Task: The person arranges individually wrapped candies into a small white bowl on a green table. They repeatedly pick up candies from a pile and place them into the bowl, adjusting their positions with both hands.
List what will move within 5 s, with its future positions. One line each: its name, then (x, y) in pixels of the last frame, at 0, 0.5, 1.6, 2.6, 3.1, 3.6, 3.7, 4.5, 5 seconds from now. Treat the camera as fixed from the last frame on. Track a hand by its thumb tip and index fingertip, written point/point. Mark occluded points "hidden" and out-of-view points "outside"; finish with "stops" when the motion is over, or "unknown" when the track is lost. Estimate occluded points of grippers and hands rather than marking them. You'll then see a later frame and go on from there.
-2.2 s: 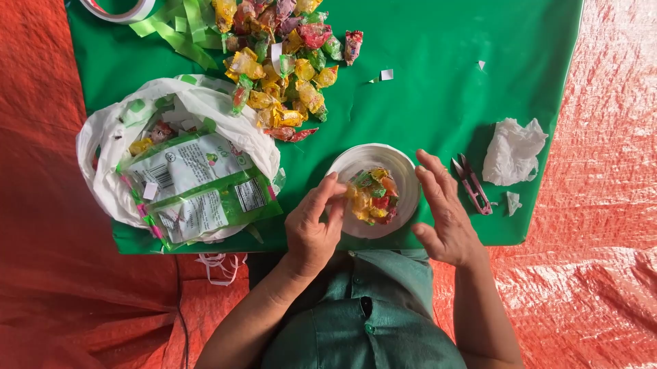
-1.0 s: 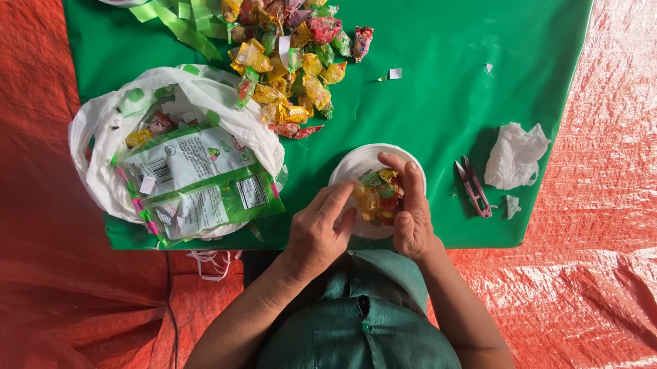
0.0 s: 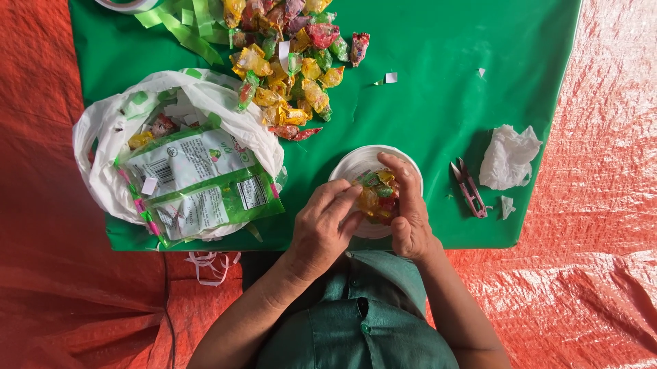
yellow wrapped candy: (295, 117) (295, 117) (295, 117) (295, 117) (295, 117) (295, 117) (296, 111) (377, 279) (387, 309)
left hand: (364, 212)/(360, 188) (354, 207)/(356, 179) (349, 204)/(356, 172) (356, 206)/(361, 176) (332, 292)/(326, 303) unknown
right hand: (401, 223)/(396, 161) (454, 208)/(464, 153) (393, 222)/(420, 182) (386, 216)/(407, 179) (410, 224)/(419, 183) (312, 118)/(309, 102) (302, 117)/(312, 104) (392, 274)/(367, 231) (392, 312)/(389, 292)

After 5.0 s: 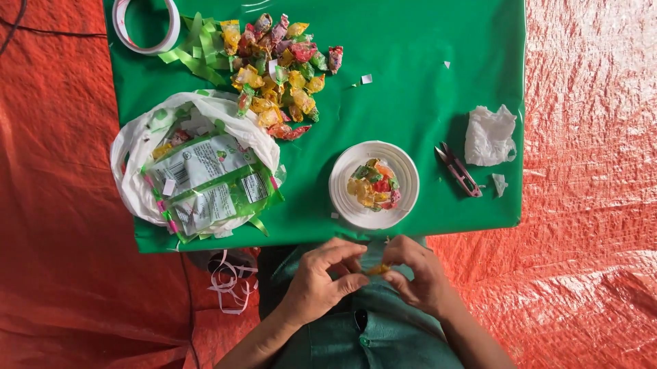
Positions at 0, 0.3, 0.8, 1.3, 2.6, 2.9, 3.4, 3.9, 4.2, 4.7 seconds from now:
yellow wrapped candy: (377, 271) (415, 229) (443, 183) (451, 141) (347, 210) (354, 200) (356, 194) (358, 193) stops
left hand: (365, 277)/(366, 251) (328, 207)/(333, 194) (339, 175)/(346, 156) (353, 158)/(363, 145) (350, 213)/(344, 204) (354, 207)/(348, 195) (353, 204)/(340, 178) (354, 206)/(351, 177) stops
right hand: (384, 276)/(382, 263) (421, 235)/(419, 228) (436, 186)/(437, 185) (447, 153)/(442, 158) (428, 192)/(423, 177) (416, 181)/(413, 159) (413, 178)/(413, 148) (407, 195)/(410, 166) (408, 198)/(411, 163) (401, 204)/(410, 164)

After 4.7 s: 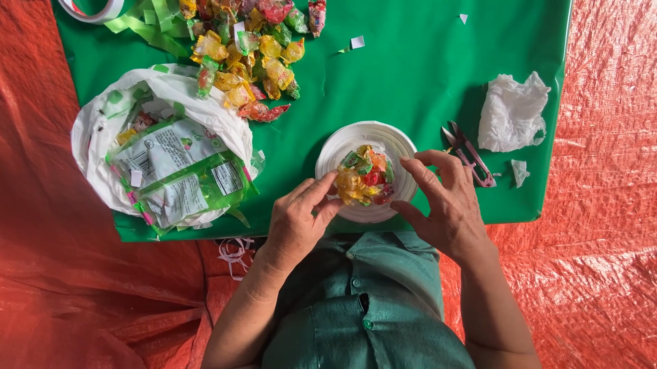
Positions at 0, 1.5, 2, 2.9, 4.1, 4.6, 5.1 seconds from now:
left hand: (342, 200)/(337, 172) (351, 193)/(343, 164) (350, 194)/(344, 163) (365, 212)/(338, 170) (359, 184)/(344, 154) (325, 207)/(315, 178) (279, 248)/(275, 228)
right hand: (393, 201)/(402, 157) (405, 181)/(417, 131) (401, 180)/(397, 141) (405, 182)/(395, 148) (403, 183)/(408, 133) (390, 123)/(375, 92) (291, 14)/outside

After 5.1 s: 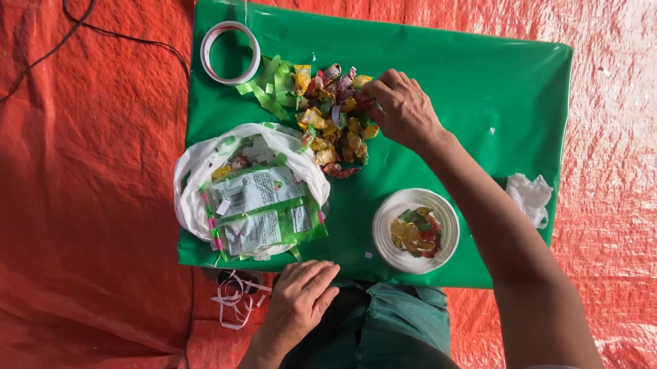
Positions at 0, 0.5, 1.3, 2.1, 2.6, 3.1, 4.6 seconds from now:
green wrapped candy: hidden hidden hidden hidden hidden (367, 145) (389, 248)
red wrapped candy: (365, 100) hidden hidden (386, 111) stops
left hand: (337, 285)/(337, 266) (348, 279)/(349, 262) (347, 247)/(350, 259) outside unknown
right hand: (369, 105)/(367, 92) (388, 85)/(372, 69) (403, 112)/(380, 99) (451, 126)/(434, 138) (360, 116)/(332, 100) (373, 137)/(367, 134) (456, 259)/(450, 252)

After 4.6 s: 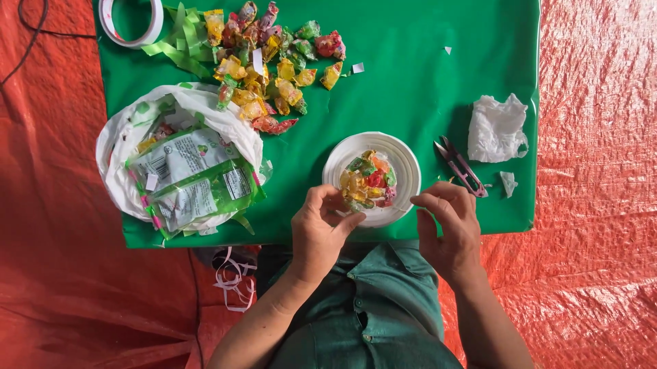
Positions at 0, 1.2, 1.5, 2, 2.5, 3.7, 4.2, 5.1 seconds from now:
green wrapped candy: (351, 204) (339, 200) (340, 199) (359, 197) (363, 194) (368, 195) (368, 195) (354, 202)
left hand: (365, 215)/(341, 194) (344, 205)/(337, 188) (352, 201)/(340, 184) (361, 196)/(339, 159) (363, 195)/(344, 160) (367, 196)/(344, 157) (365, 196)/(342, 157) (351, 201)/(338, 158)
right hand: (424, 204)/(414, 198) (349, 200)/(352, 204) (353, 198)/(358, 201) (417, 165)/(413, 125) (393, 205)/(392, 142) (374, 203)/(381, 144) (376, 203)/(381, 145) (380, 208)/(390, 141)

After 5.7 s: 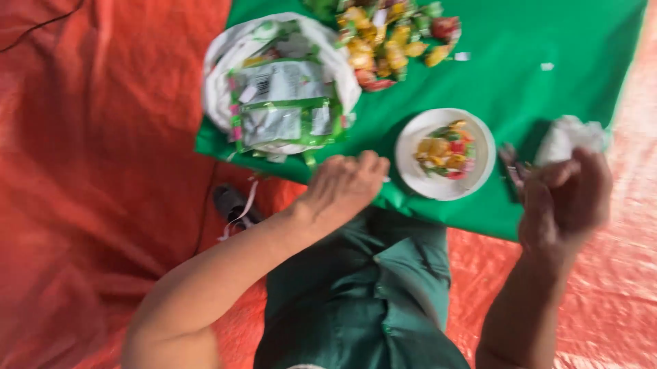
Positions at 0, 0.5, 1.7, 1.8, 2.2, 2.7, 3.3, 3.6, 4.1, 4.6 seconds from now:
green wrapped candy: (345, 34) (345, 34) hidden hidden (343, 37) (345, 38) (403, 251) (449, 235) (438, 198) (437, 187)
left hand: (385, 170)/(373, 177) (479, 235)/(476, 204) (348, 233)/(349, 239) (344, 233)/(342, 230) (330, 37)/(340, 27) (344, 34)/(355, 13) (416, 242)/(417, 243) (397, 160)/(399, 159) (429, 171)/(414, 157) (437, 172)/(446, 119)
right hand: (539, 176)/(578, 151) (551, 234)/(554, 186) (250, 342)/(214, 307) (294, 360)/(262, 355) (487, 257)/(472, 237) (490, 227)/(474, 212) (407, 250)/(409, 241) (455, 234)/(463, 223) (441, 192)/(457, 186) (436, 180)/(455, 179)

